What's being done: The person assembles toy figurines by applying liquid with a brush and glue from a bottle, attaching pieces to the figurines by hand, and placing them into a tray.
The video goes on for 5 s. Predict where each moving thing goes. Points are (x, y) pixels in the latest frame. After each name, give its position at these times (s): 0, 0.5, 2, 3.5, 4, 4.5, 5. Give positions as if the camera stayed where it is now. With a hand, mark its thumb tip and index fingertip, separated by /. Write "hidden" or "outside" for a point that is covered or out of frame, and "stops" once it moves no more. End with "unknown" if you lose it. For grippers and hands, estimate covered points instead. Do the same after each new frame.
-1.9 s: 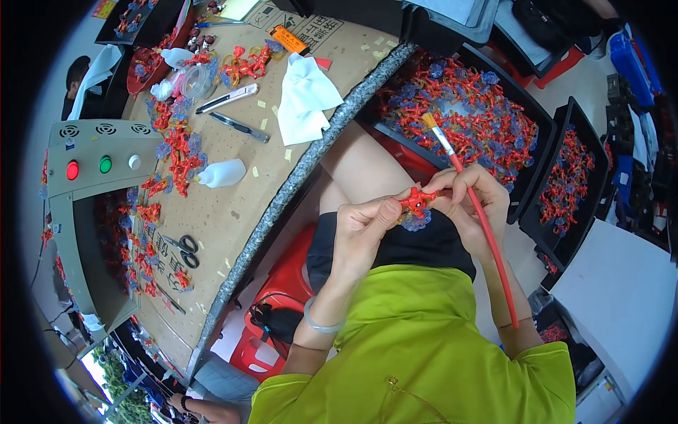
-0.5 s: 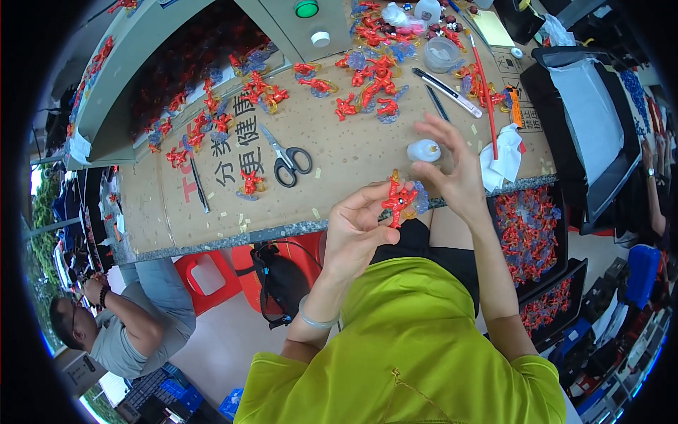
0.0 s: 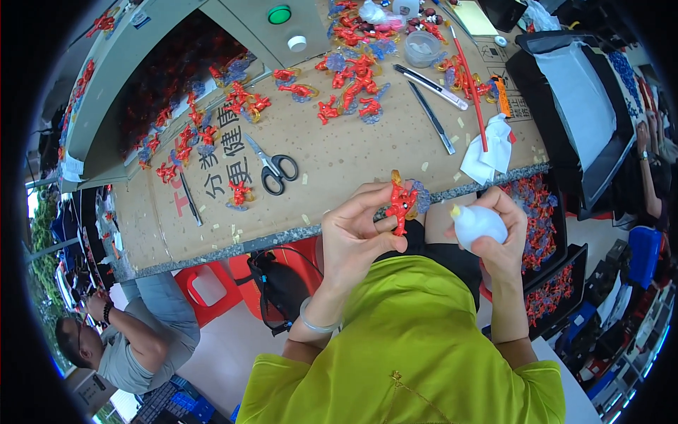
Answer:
white glue bottle: (479, 226) (499, 230) (428, 157) stops
red figurine with blue base: (405, 200) (418, 214) (413, 226) (444, 226) (449, 228) (463, 289) (465, 292)
left hand: (409, 247)/(395, 186) (418, 261)/(409, 197) (392, 239)/(414, 201) (422, 220)/(422, 221) (430, 229)/(425, 229) (434, 287)/(429, 281) (426, 292)/(431, 284)
right hand: (466, 246)/(472, 212) (487, 246)/(491, 207) (424, 166)/(423, 137) (445, 232)/(447, 216) (452, 231)/(452, 216) (459, 292)/(466, 275) (463, 297)/(468, 277)

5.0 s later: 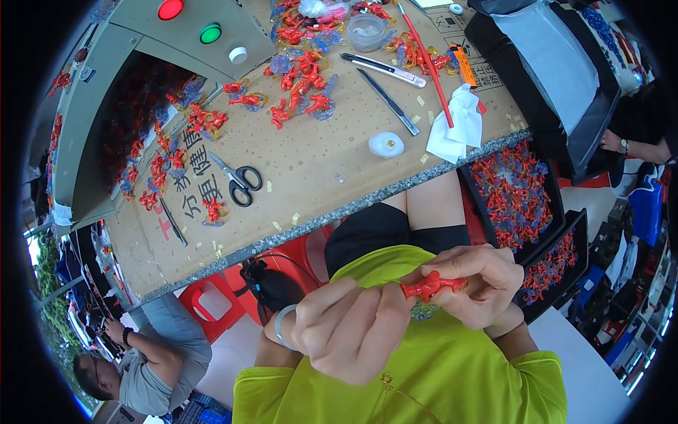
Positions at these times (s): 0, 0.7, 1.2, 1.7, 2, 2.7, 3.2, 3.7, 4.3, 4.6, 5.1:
red-handled paintbrush: (430, 64) (430, 64) (430, 64) (430, 64) (430, 64) (430, 64) (430, 64) (430, 64) (419, 48) (484, 111) (581, 249)
red figurine with blue base: (429, 289) (417, 220) (415, 216) (418, 217) (418, 217) (531, 234) hidden hidden hidden hidden hidden
red figurine with blue base: hidden hidden hidden hidden hidden hidden hidden hidden hidden (492, 172) (495, 212)
left hand: (385, 293)/(387, 285) (392, 218)/(392, 222) (394, 214)/(386, 222) (399, 217)/(390, 224) (394, 214)/(389, 219) (422, 209)/(422, 220) (455, 222)/(452, 228) (490, 205)/(497, 196) (502, 190)/(505, 188) (490, 163)/(491, 162) (499, 222)/(499, 199)
right hand: (427, 295)/(432, 271) (421, 224)/(419, 210) (420, 214)/(415, 202) (423, 215)/(417, 203) (426, 213)/(416, 203) (540, 238)/(535, 230) (544, 262)/(548, 256) (543, 183)/(543, 179) (413, 61)/(421, 49) (478, 116)/(477, 82) (592, 278)/(583, 262)

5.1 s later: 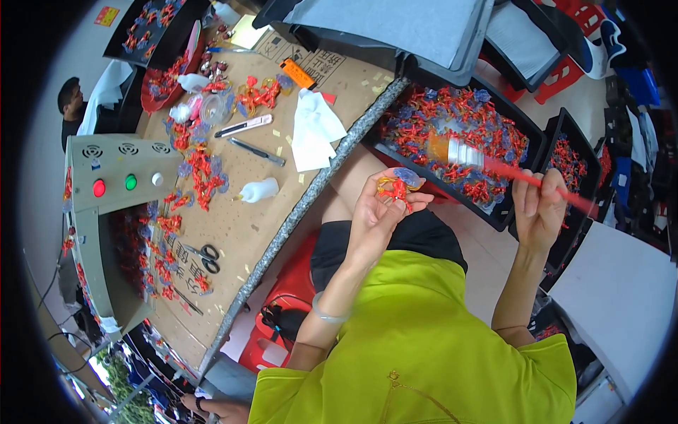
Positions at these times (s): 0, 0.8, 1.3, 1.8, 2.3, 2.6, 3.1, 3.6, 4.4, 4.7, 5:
red-handled paintbrush: (519, 176) (462, 159) (420, 185) (457, 231) (460, 246) (476, 172) (488, 155) (429, 162) (448, 156) (475, 200) (463, 219)
red figurine with blue base: (398, 187) (377, 192) (371, 202) (357, 194) (360, 195) (366, 199) (371, 204) (374, 209) (370, 193) stops
left hand: (405, 195)/(401, 170) (379, 210)/(369, 182) (380, 209)/(375, 186) (365, 202)/(369, 175) (364, 206)/(368, 180) (368, 209)/(362, 188) (374, 217)/(366, 208) (377, 223)/(368, 212) (394, 219)/(365, 175) (392, 219)/(358, 179) (394, 218)/(362, 183)
right hand: (563, 204)/(541, 188) (444, 171)/(436, 162) (395, 206)/(398, 191) (484, 252)/(446, 214) (451, 268)/(430, 227) (468, 171)/(449, 165) (441, 158)/(442, 150) (409, 170)/(402, 162) (451, 155)/(425, 139) (456, 213)/(439, 196) (426, 237)/(418, 211)

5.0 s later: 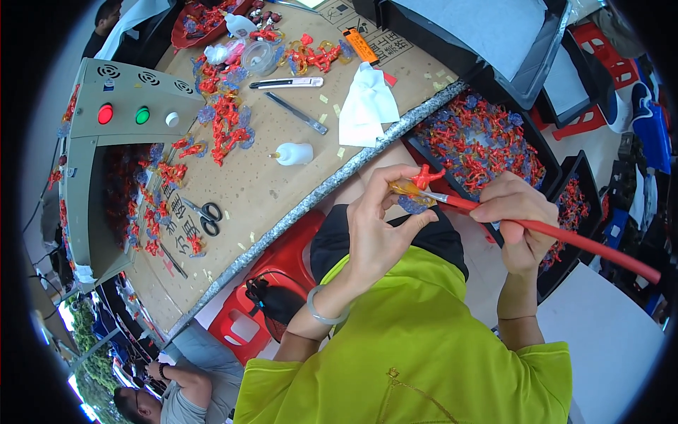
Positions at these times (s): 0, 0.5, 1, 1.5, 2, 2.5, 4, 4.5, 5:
red-handled paintbrush: (538, 228) (547, 230) (557, 224) (490, 192) (480, 200) (479, 191) (485, 189) (515, 205) (571, 256)
red figurine with blue base: (417, 187) (420, 189) (418, 191) (426, 195) (426, 200) (426, 202) (428, 203) (465, 211) hidden
left hand: (436, 214)/(415, 171) (437, 218)/(418, 173) (436, 218)/(415, 175) (439, 220)/(422, 174) (408, 187)/(412, 189) (408, 188)/(413, 193) (401, 187)/(411, 193) (442, 190)/(449, 200) (463, 158)/(466, 152)
right hand: (501, 237)/(481, 212) (518, 245)/(495, 215) (514, 235)/(499, 204) (448, 188)/(461, 181) (436, 186)/(456, 188) (435, 179)/(461, 182) (448, 184)/(472, 183) (485, 194)/(505, 199) (575, 235)/(576, 243)

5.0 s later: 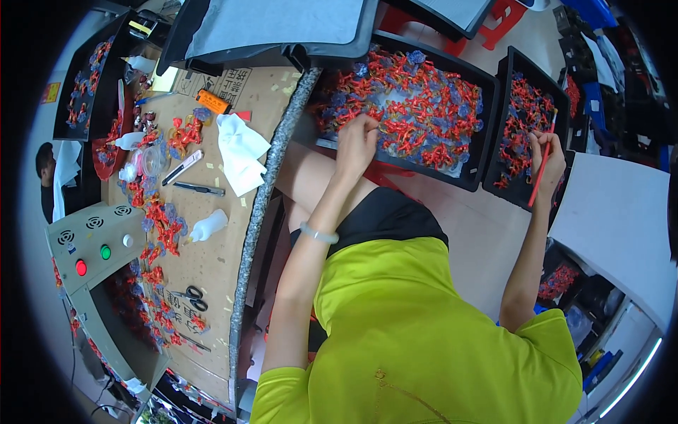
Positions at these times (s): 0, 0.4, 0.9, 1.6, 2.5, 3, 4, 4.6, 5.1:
red-handled paintbrush: (545, 159) (502, 161) (445, 146) (466, 125) (470, 159) (426, 133) (393, 163) (387, 166) (372, 171)
red figurine with blue base: hidden hidden (390, 158) (357, 172) (344, 181) (347, 187) (332, 194) (327, 194) (318, 201)
left hand: (372, 129)/(371, 121) (386, 126)/(387, 120) (384, 147)/(377, 124) (358, 187)/(341, 153) (343, 198)/(323, 162) (334, 196)/(337, 162) (343, 201)/(311, 170) (338, 201)/(299, 172) (328, 208)/(294, 182)
right hand: (536, 135)/(542, 142) (484, 135)/(489, 142) (400, 132)/(417, 129) (451, 116)/(425, 100) (471, 186)/(422, 165) (401, 142)/(383, 135) (340, 172)/(371, 160) (337, 176)/(372, 165) (330, 191)/(369, 181)

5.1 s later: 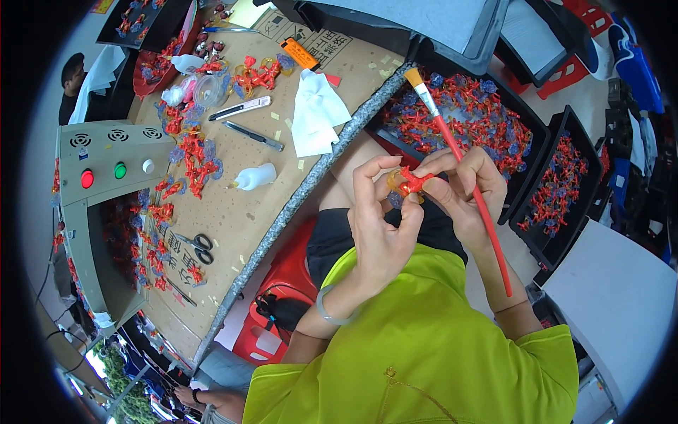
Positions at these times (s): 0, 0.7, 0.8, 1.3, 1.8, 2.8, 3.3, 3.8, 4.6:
red-handled paintbrush: (470, 178) (454, 184) (439, 186) (299, 204) (242, 230) (139, 346) (117, 350) (241, 122) (228, 117)
red figurine with blue base: (409, 185) (401, 189) (396, 190) (364, 204) (331, 196) (290, 217) (274, 234) (255, 239) (229, 240)
left hand: (410, 196)/(390, 160) (407, 199)/(390, 161) (403, 202)/(386, 166) (332, 207)/(358, 173) (332, 225)/(326, 186) (301, 238)/(287, 204) (291, 254)/(268, 225) (261, 264)/(253, 228) (228, 260)/(224, 228)
right hand: (428, 181)/(463, 185) (421, 185)/(457, 193) (416, 187)/(451, 190) (370, 177)/(402, 164) (379, 145)/(359, 125) (283, 274)/(303, 235) (243, 256)/(251, 259) (287, 101)/(319, 101) outside

